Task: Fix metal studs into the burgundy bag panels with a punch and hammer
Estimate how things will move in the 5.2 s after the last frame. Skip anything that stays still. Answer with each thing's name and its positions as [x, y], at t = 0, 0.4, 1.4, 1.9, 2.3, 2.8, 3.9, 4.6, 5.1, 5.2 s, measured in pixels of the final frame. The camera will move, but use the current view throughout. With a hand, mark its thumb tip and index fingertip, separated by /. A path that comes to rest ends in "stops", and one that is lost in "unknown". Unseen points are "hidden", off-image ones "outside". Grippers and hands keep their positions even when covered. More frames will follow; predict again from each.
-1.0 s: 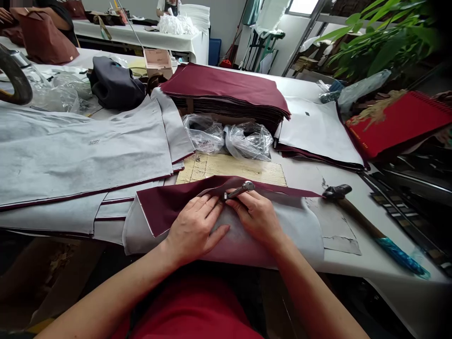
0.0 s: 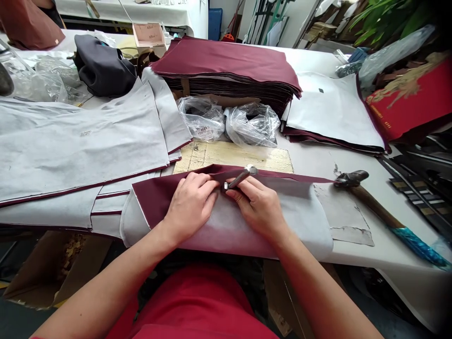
burgundy bag panel with grey backing: [226, 218] [225, 219] [222, 214] [225, 213] [234, 220] [234, 215] [239, 288] [242, 291] [227, 271] [227, 271]
steel punch with block head: [239, 178] [231, 177] [260, 167] [250, 167] [311, 179] hidden [342, 199] stops
white paper pad with tape: hidden hidden hidden hidden hidden hidden [229, 187] [186, 269] [215, 191] [216, 191]
left hand: [217, 192]/[221, 186] [214, 193]/[217, 186] [184, 182]/[195, 166] [195, 188]/[203, 185] [231, 219]/[235, 196] [228, 215]/[230, 198] [221, 305]/[214, 303] [227, 290]/[221, 291] [213, 250]/[209, 251] [215, 251]/[209, 252]
right hand: [231, 189]/[226, 185] [227, 189]/[222, 186] [244, 177]/[240, 180] [239, 176]/[233, 174] [298, 181]/[281, 186] [294, 176]/[288, 166] [246, 179]/[247, 175] [258, 248]/[249, 257] [232, 179]/[226, 175] [232, 179]/[226, 172]

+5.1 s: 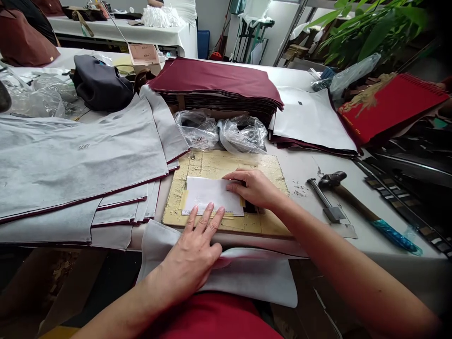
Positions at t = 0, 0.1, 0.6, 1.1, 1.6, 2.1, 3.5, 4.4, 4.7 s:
burgundy bag panel with grey backing: [230, 273] [229, 273] [226, 265] [219, 261] [211, 270] [236, 241] [226, 190] [229, 217] [236, 214]
left hand: [214, 254]/[211, 256] [216, 255]/[211, 256] [205, 244]/[204, 250] [194, 242]/[190, 246] [190, 244]/[183, 250] [192, 215]/[192, 221] [232, 215]/[236, 202] [240, 233]/[233, 205] [238, 231]/[233, 204]
right hand: [228, 185]/[222, 181] [229, 184]/[223, 178] [230, 217]/[225, 195] [231, 221]/[228, 193] [231, 237]/[222, 212] [285, 220]/[279, 220] [184, 131]/[188, 131] [240, 189]/[231, 188] [240, 201]/[229, 198]

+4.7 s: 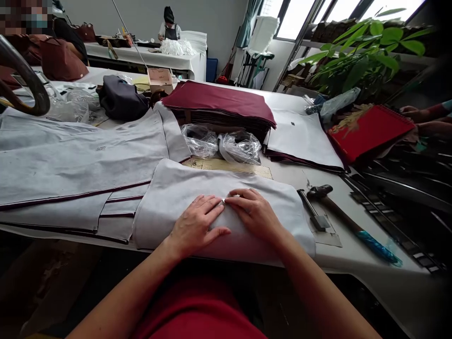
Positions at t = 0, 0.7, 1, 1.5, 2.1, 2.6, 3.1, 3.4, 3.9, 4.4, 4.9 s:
small dark metal cover: hidden hidden hidden hidden hidden hidden hidden [249, 154] [224, 203] stops
right hand: [233, 203]/[224, 201] [231, 208]/[222, 204] [231, 206]/[223, 205] [231, 219]/[224, 203] [234, 145]/[239, 143] [237, 143]/[240, 140] [244, 133]/[241, 132] [251, 152]/[245, 148] [230, 207]/[222, 202] [233, 208]/[222, 204] [319, 220]/[322, 214]

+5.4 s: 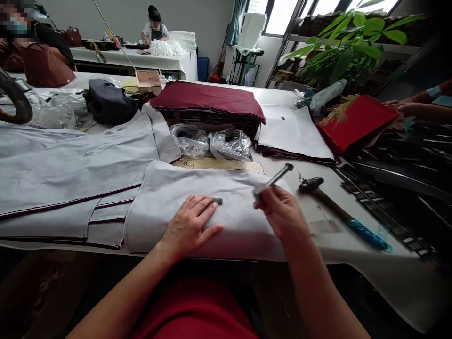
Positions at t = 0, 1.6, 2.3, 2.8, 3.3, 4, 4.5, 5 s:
burgundy bag panel with grey backing: [219, 213] [219, 213] [219, 213] [219, 213] [219, 213] hidden [298, 122] [289, 129]
steel punch with block head: [273, 181] [220, 188] [221, 190] [210, 173] [206, 148] stops
hammer with blue-wrapped handle: [340, 212] [368, 176] [348, 185] [338, 190] [342, 212] [329, 195] stops
small dark metal cover: [218, 201] [218, 201] [218, 201] [218, 201] [218, 201] outside hidden hidden
left hand: [221, 227]/[219, 205] [220, 201]/[216, 202] [219, 201]/[217, 201] [214, 182]/[213, 185] [218, 173]/[211, 170] outside [259, 147]/[264, 148] [140, 188]/[142, 175]
right hand: [264, 188]/[257, 190] [333, 199]/[339, 161] unknown

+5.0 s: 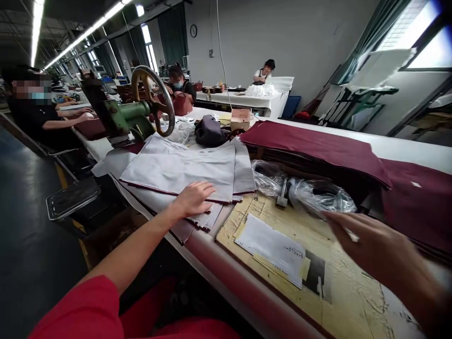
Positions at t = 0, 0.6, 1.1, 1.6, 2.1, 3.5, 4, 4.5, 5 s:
burgundy bag panel with grey backing: [184, 169] [178, 168] [213, 218] [312, 318] [292, 281] [281, 272] stops
left hand: [211, 204]/[216, 194] [203, 193]/[209, 195] [201, 181]/[205, 158] [257, 224]/[250, 226] [282, 308]/[292, 262] [280, 291]/[283, 262] stops
right hand: [334, 225]/[321, 213] [239, 179]/[239, 184] [255, 200]/[255, 198] outside [408, 283]/[434, 270] [290, 257]/[286, 257] [284, 254]/[284, 257] stops

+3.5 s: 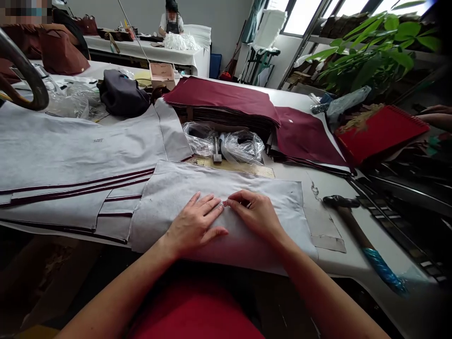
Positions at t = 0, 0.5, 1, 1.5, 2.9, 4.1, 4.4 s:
right hand: [228, 201]/[226, 202] [225, 200]/[225, 203] [226, 200]/[225, 203] [226, 200]/[226, 202] [243, 143]/[240, 139] [232, 202]/[226, 200] [228, 206]/[223, 201]

